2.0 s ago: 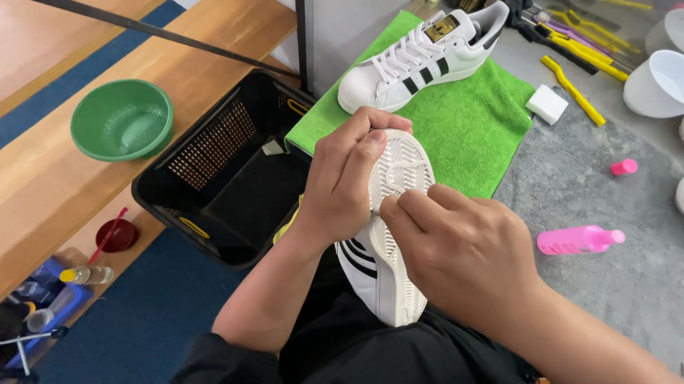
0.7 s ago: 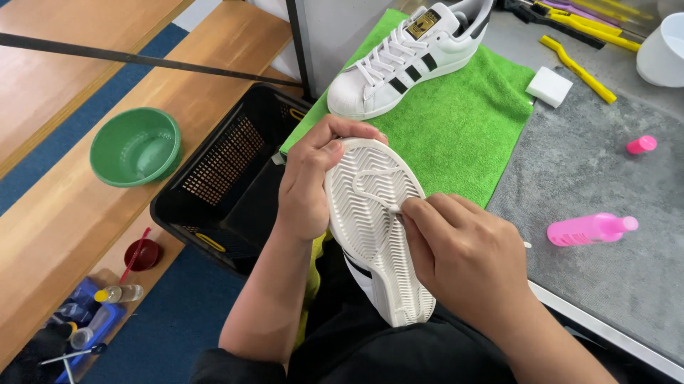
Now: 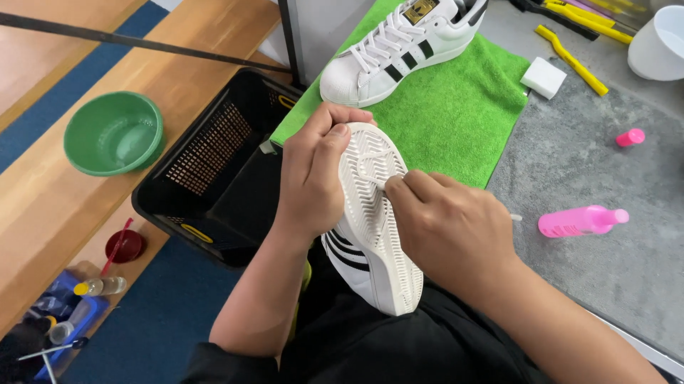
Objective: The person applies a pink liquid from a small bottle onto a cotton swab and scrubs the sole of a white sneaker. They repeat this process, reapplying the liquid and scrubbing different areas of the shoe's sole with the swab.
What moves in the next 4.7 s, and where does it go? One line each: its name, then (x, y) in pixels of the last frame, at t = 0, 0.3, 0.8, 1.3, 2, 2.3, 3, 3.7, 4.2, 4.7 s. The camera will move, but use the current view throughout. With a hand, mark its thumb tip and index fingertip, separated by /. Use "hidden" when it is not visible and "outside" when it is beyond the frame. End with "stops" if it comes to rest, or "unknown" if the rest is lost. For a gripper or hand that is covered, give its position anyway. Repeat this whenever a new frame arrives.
thin cotton-tipped swab: (382, 187) (381, 187) (376, 201) (377, 201) (382, 210) (374, 214) (369, 209) (368, 224) (358, 222) (354, 217)
left hand: (339, 128)/(367, 128) (341, 129)/(368, 130) (339, 131)/(369, 132) (342, 133)/(373, 131) (350, 139)/(382, 135) (351, 141)/(386, 136) (352, 138)/(383, 133) (352, 134)/(385, 133) (346, 134)/(381, 129) (341, 130)/(375, 129)
right hand: (412, 194)/(412, 213) (409, 203)/(411, 213) (401, 212)/(410, 226) (391, 209)/(411, 224) (395, 218)/(414, 231) (388, 216)/(410, 234) (403, 218)/(405, 229) (390, 230)/(400, 243) (368, 224)/(386, 246) (362, 219)/(376, 237)

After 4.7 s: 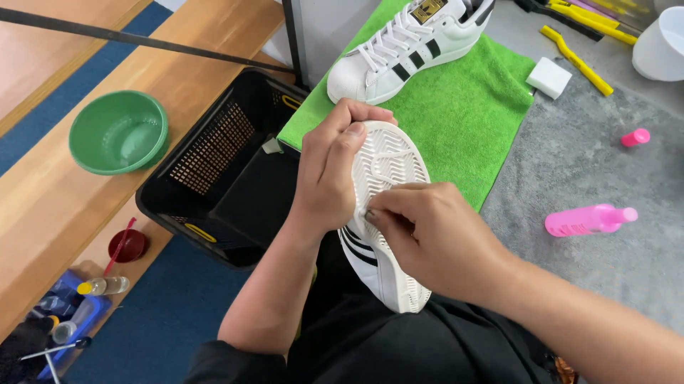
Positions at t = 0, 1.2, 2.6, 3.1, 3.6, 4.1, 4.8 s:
white sneaker with black stripes: (383, 218) (382, 232) (387, 245) (393, 241) (377, 231) (367, 237) (370, 236)
thin cotton-tipped swab: (366, 213) (537, 276) (490, 297) (454, 247) (384, 193) (373, 193) (370, 194)
left hand: (355, 127)/(387, 126) (351, 141)/(373, 130) (320, 134)/(393, 140) (330, 122)/(396, 132) (336, 130)/(390, 129) (341, 141)/(392, 135) (334, 140)/(390, 134)
right hand: (374, 216)/(388, 234) (555, 280)/(541, 277) (498, 292)/(480, 298) (448, 252)/(459, 240) (395, 194)/(391, 196) (387, 188)/(388, 202) (382, 191)/(383, 201)

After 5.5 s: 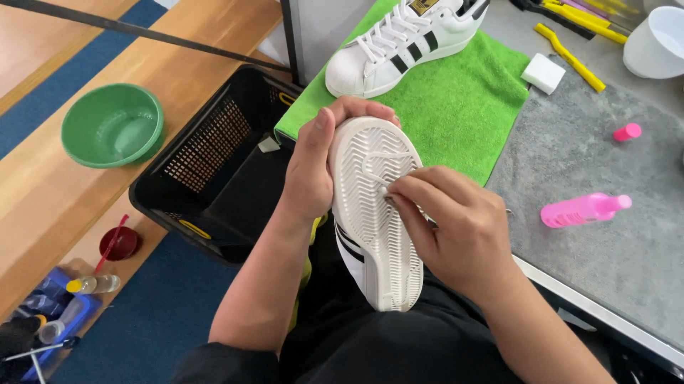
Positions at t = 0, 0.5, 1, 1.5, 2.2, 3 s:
white sneaker with black stripes: (376, 215) (370, 214) (362, 210) (377, 214) (422, 209) (435, 205)
thin cotton-tipped swab: (387, 193) (415, 194) (440, 194) (462, 195) (514, 267) (511, 260)
left hand: (322, 109)/(386, 119) (325, 109)/(380, 119) (324, 102)/(379, 114) (350, 112)/(379, 115) (435, 91)/(447, 83) (430, 125)/(418, 96)
right hand: (394, 193)/(392, 190) (365, 197)/(372, 215) (376, 185)/(379, 214) (465, 197)/(464, 199) (522, 271)/(518, 267) (517, 268)/(517, 251)

